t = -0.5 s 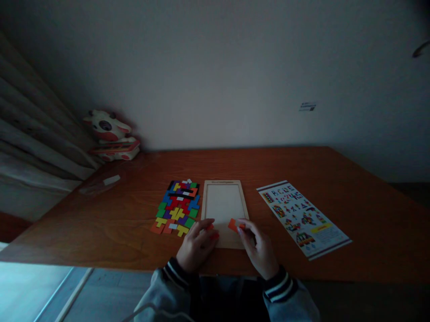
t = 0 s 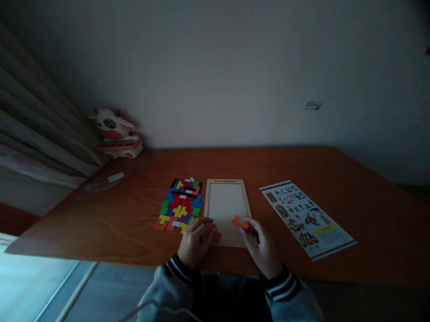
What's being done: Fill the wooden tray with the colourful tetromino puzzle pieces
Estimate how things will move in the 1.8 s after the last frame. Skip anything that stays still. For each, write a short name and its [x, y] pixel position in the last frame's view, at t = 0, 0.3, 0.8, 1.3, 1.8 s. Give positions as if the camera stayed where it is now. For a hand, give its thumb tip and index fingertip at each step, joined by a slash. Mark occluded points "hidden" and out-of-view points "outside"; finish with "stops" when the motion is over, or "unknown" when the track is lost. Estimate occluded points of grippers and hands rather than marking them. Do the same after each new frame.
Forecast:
orange U-shaped puzzle piece: [240, 224] [239, 226] [240, 223] [236, 226] [233, 230]
left hand: [213, 230]/[216, 228] [218, 242]/[216, 238] [221, 244]/[219, 238] [221, 247]/[219, 239] [214, 236]/[216, 236]
right hand: [242, 230]/[243, 221] [242, 230]/[244, 223] [246, 230]/[244, 231] [238, 233]/[237, 226] [235, 236]/[231, 230]

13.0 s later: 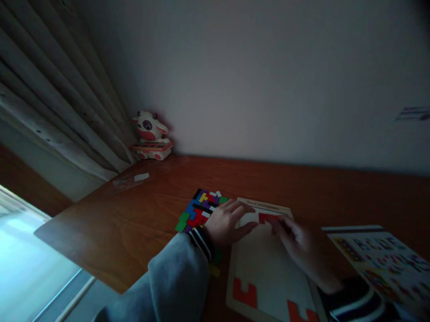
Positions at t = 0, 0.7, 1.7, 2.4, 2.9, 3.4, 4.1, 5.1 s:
orange U-shaped puzzle piece: [268, 219] [274, 222] [273, 220] [274, 221] [275, 222] [270, 226] [269, 229] [266, 230]
orange U-shaped puzzle piece: [225, 208] [225, 208] [233, 203] [232, 207] [259, 219] [255, 225] [257, 227] [261, 223]
left hand: [257, 226]/[255, 215] [223, 244]/[222, 215] [232, 217]/[237, 202] [235, 209]/[237, 198] [261, 237]/[268, 228] [260, 237]/[261, 218] [263, 238]/[265, 218] [265, 240]/[265, 213]
right hand: [272, 222]/[271, 230] [275, 221]/[277, 233] [275, 221]/[276, 233] [277, 220]/[279, 233] [271, 223]/[268, 226] [272, 226]/[271, 228] [271, 232]/[262, 225] [267, 236]/[269, 213]

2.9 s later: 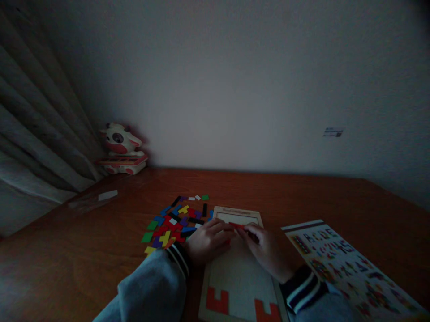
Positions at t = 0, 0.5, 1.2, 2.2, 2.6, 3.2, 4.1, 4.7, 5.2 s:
orange U-shaped puzzle piece: [240, 228] [236, 233] [235, 236] [233, 237] [230, 229] [230, 229] [226, 228] [233, 233] [248, 222]
orange U-shaped puzzle piece: [229, 227] [227, 234] [227, 235] [228, 231] [224, 225] [226, 226] [222, 223] [229, 221] [225, 217]
left hand: [230, 245]/[236, 235] [230, 245]/[231, 226] [232, 245]/[233, 225] [232, 247]/[230, 221] [228, 234]/[224, 212] [229, 237]/[226, 215] [229, 234]/[222, 208] [233, 247]/[232, 221] [229, 237]/[228, 222]
right hand: [238, 229]/[237, 233] [240, 232]/[240, 234] [239, 239]/[231, 233] [236, 243]/[236, 220] [236, 244]/[237, 218] [236, 243]/[236, 219] [237, 243]/[238, 217] [238, 245]/[229, 231] [250, 226]/[246, 224]

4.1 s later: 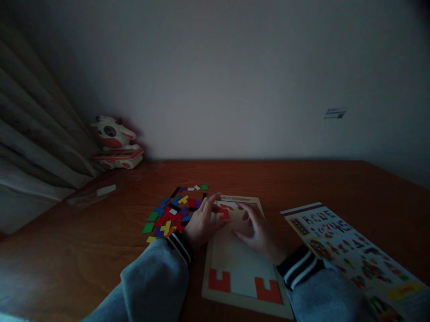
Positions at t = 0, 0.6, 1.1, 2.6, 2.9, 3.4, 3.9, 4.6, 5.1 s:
orange U-shaped puzzle piece: [225, 215] [233, 219] [247, 209] [250, 205] stops
left hand: [228, 221]/[220, 196] [232, 233]/[231, 208] [228, 223]/[227, 209] [226, 222]/[222, 206] [216, 211]/[209, 199] [191, 243]/[180, 208] [189, 237]/[187, 218] [186, 211]/[186, 204] [171, 220]/[184, 211]
right hand: [236, 229]/[237, 204] [238, 231]/[229, 218] [249, 212]/[245, 211] [246, 218]/[246, 205] [248, 217]/[250, 203] [249, 218]/[254, 200] [248, 217]/[253, 201] [249, 218]/[253, 202] [240, 219]/[239, 209]

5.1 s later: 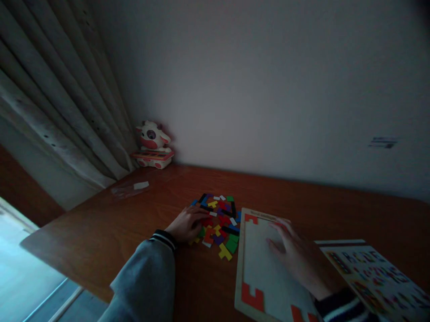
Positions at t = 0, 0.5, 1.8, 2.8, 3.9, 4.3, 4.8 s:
left hand: [201, 224]/[212, 218] [206, 224]/[209, 224] [210, 233]/[213, 219] [214, 232]/[214, 218] [213, 226]/[214, 219] [213, 225]/[215, 221] [212, 221]/[216, 218]
right hand: [270, 237]/[268, 227] [230, 245]/[222, 238] [220, 237]/[222, 231] [216, 237]/[220, 231] [221, 225]/[224, 219] [223, 223]/[226, 218] [221, 227]/[222, 220]

